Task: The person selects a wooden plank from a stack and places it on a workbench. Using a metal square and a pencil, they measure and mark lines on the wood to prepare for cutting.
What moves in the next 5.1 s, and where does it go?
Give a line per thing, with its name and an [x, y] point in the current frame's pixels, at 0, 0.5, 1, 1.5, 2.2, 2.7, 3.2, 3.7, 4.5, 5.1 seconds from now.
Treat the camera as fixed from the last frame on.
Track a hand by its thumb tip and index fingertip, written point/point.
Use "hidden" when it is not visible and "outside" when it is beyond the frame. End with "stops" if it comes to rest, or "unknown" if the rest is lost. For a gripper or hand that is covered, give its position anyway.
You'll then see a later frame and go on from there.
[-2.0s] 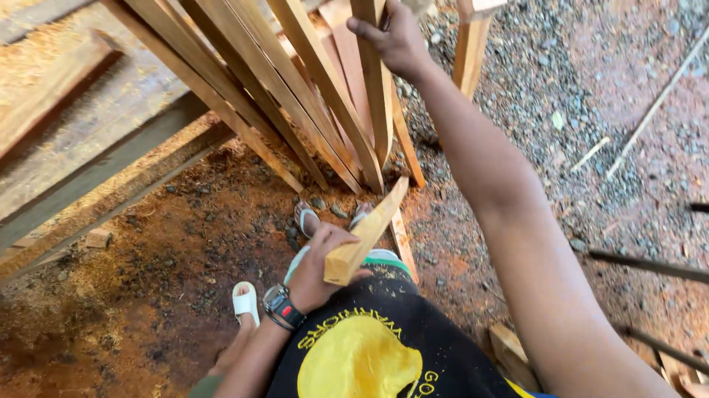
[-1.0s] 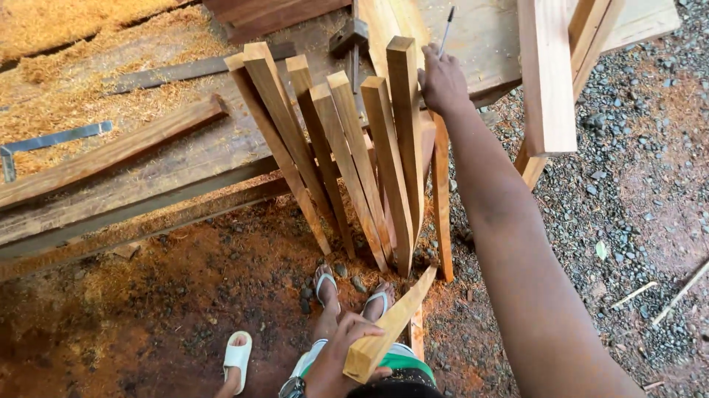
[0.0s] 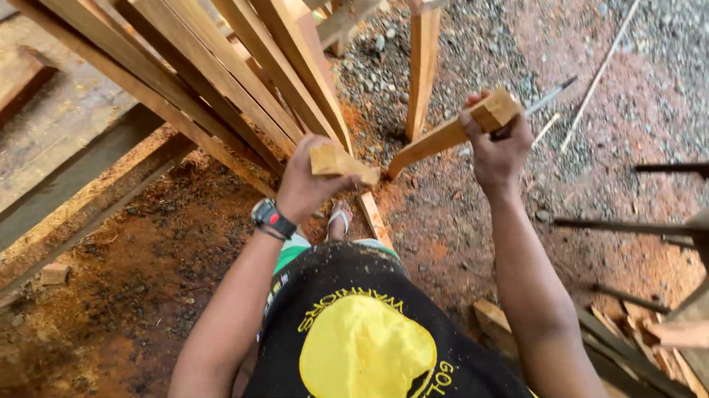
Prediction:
curved wooden plank: [341, 165] [340, 142] [374, 121] [384, 151] [351, 240] [316, 188] [282, 201] [332, 98] [336, 82] [355, 67]
curved wooden plank: [449, 135] [506, 142] [503, 186] [456, 229] [380, 206] [471, 165] [369, 178] [400, 111] [359, 57] [349, 32]
white pen: [547, 97] [642, 86] [611, 111] [391, 187] [413, 136] [576, 118] [433, 146] [496, 221] [498, 302] [401, 246]
left hand: [361, 176]/[341, 149] [370, 160]/[347, 132] [396, 128]/[372, 99] [425, 208]/[396, 133] [388, 247]/[373, 192] [351, 200]/[341, 177] [360, 198]/[355, 160] [376, 101]/[361, 71] outside [217, 240]/[207, 250]
right hand: [461, 114]/[482, 97] [567, 128]/[565, 104] [629, 182]/[551, 160] [451, 224]/[431, 241] [365, 181]/[358, 194] [552, 136]/[507, 141] [382, 156]/[374, 163] [458, 203]/[450, 204] [470, 288]/[462, 293] [419, 178]/[409, 194]

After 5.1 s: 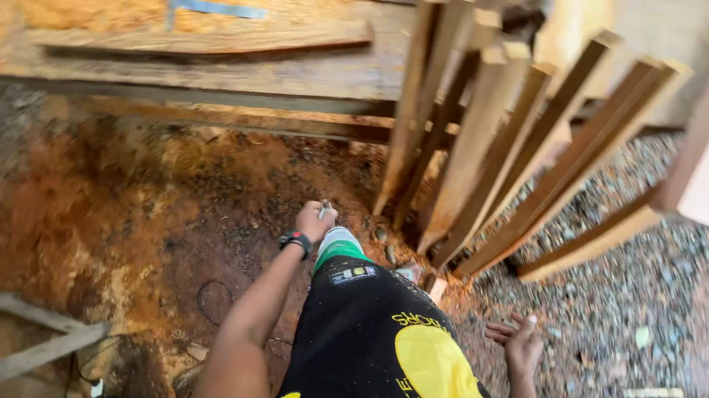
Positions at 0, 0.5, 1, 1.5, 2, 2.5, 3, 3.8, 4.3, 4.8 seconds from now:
curved wooden plank: [408, 105] [408, 105] [408, 105] [408, 105] [395, 110] [348, 128] outside [82, 14] [129, 79] [192, 130]
curved wooden plank with streaked grain: [205, 42] [205, 42] [201, 39] [198, 53] [184, 19] [184, 19] [184, 19] [184, 19] [184, 19] [183, 50]
white pen: [462, 348] [436, 245] [359, 224] [418, 77] [428, 33] [341, 46] [233, 62] [179, 73] [155, 78] [192, 118]
left hand: [342, 207]/[326, 206] [211, 69]/[190, 41] [222, 54]/[226, 32] [222, 76]/[224, 49] [249, 58]/[250, 40] [307, 146]/[339, 111] outside outside outside [190, 77]/[194, 52]
right hand: [532, 314]/[506, 316] [433, 234]/[423, 244] [370, 210]/[357, 218] [395, 57]/[411, 72] [417, 25]/[443, 30] [297, 78]/[321, 82] [253, 48]/[270, 10] [225, 84]/[239, 87] [144, 86]/[157, 67] [187, 126]/[200, 110]

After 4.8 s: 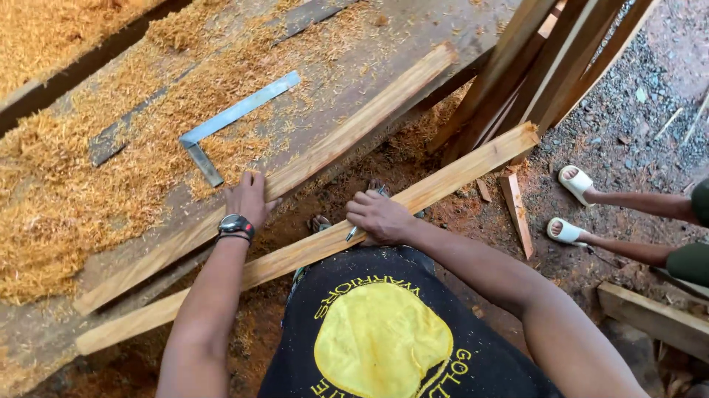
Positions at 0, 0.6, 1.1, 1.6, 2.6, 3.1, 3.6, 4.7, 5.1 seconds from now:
curved wooden plank: [316, 245] [285, 198] [296, 179] [323, 168] hidden hidden hidden hidden hidden
curved wooden plank with streaked grain: [271, 186] [228, 188] [255, 178] [302, 169] [284, 183] stops
white pen: [353, 231] [316, 181] [352, 158] [364, 123] [377, 119] stops
left hand: [280, 204]/[263, 180] [219, 221]/[191, 194] [243, 212]/[225, 187] [285, 197]/[270, 172] [259, 221]/[237, 212] stops
right hand: [356, 241]/[354, 218] [313, 183]/[313, 169] [339, 164]/[338, 134] [379, 118]/[365, 113] [384, 118]/[376, 111] [381, 134]/[374, 116] [383, 128]/[373, 114] stops

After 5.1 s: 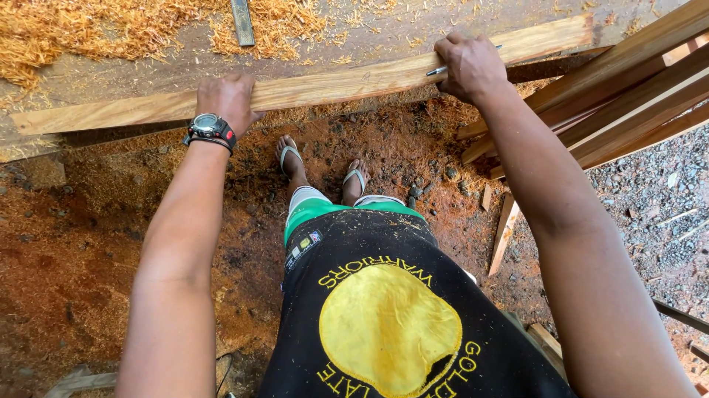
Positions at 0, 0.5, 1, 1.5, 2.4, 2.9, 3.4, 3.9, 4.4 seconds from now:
curved wooden plank with streaked grain: [310, 88] [350, 85] [339, 93] [344, 96] [320, 100] [302, 104] stops
metal try square: [241, 22] [241, 22] [241, 22] [241, 22] [241, 22] [241, 22] outside [277, 104] [318, 139]
white pen: [439, 71] [468, 105] [418, 192] [404, 169] [375, 121] [379, 163] [382, 200] [373, 203] [352, 184]
left hand: [263, 116]/[248, 96] [162, 126]/[148, 100] [99, 137]/[86, 119] [100, 142]/[90, 120] [108, 155]/[98, 130] [238, 39]/[220, 35] [255, 0]/outside [215, 69]/[215, 72] [293, 124]/[299, 118]
right hand: [442, 78]/[441, 58] [449, 105]/[473, 74] [401, 190]/[416, 183] [364, 120]/[363, 134] [353, 92]/[355, 115] [371, 116]/[357, 129] [380, 181]/[369, 185] [394, 201]/[374, 185] [346, 168]/[348, 165]

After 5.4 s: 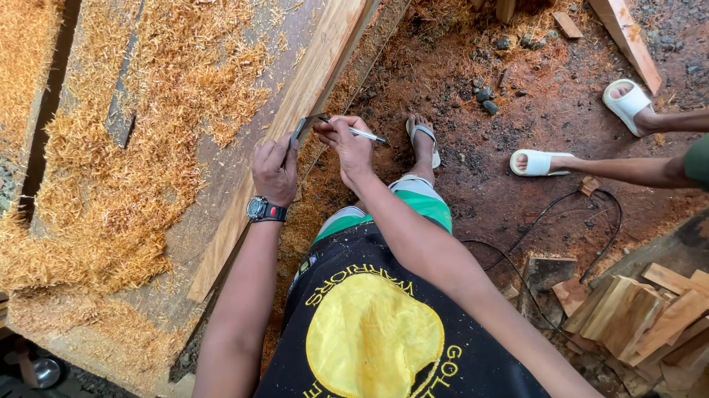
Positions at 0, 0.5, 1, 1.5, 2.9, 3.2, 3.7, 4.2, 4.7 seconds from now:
metal try square: [301, 128] [300, 128] [300, 127] [300, 126] [281, 163] stops
white pen: [360, 133] [357, 131] [354, 131] [353, 129] [337, 154] [337, 154] [331, 155] stops
left hand: [294, 143]/[293, 134] [294, 142]/[293, 134] [295, 141]/[294, 132] [294, 141]/[294, 132] [277, 176]/[277, 165] stops
right hand: [329, 118]/[332, 116] [326, 115]/[330, 115] [324, 116]/[326, 114] [324, 115]/[326, 114] [314, 148]/[312, 144] [318, 146]/[312, 143] [314, 147]/[308, 142] stops

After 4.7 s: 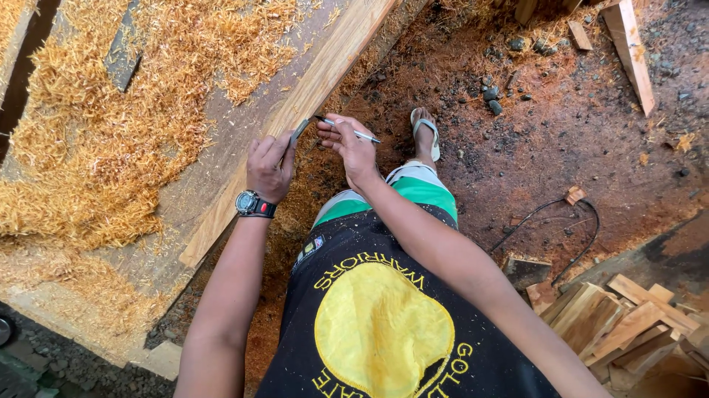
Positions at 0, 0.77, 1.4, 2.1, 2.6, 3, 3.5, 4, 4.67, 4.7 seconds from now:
metal try square: [300, 129] [314, 191] [247, 226] [220, 227] [220, 224] [222, 225] [222, 226] [221, 226] [228, 248] [229, 247]
white pen: [352, 132] [337, 185] [264, 194] [225, 200] [233, 201] [234, 196] [234, 190] [200, 231] [222, 250] [223, 252]
left hand: [293, 142]/[295, 130] [321, 189]/[322, 190] [246, 225]/[259, 221] [215, 229]/[226, 223] [222, 217]/[233, 208] [222, 216]/[231, 210] [218, 224]/[228, 218] [215, 224]/[228, 217] [214, 250]/[225, 228] [214, 250]/[225, 228]
right hand: [334, 120]/[326, 113] [327, 211]/[322, 194] [276, 206]/[271, 204] [236, 207]/[239, 206] [233, 211]/[238, 202] [235, 205]/[236, 202] [238, 199]/[237, 198] [202, 238]/[198, 240] [222, 255]/[224, 249] [223, 255]/[225, 250]

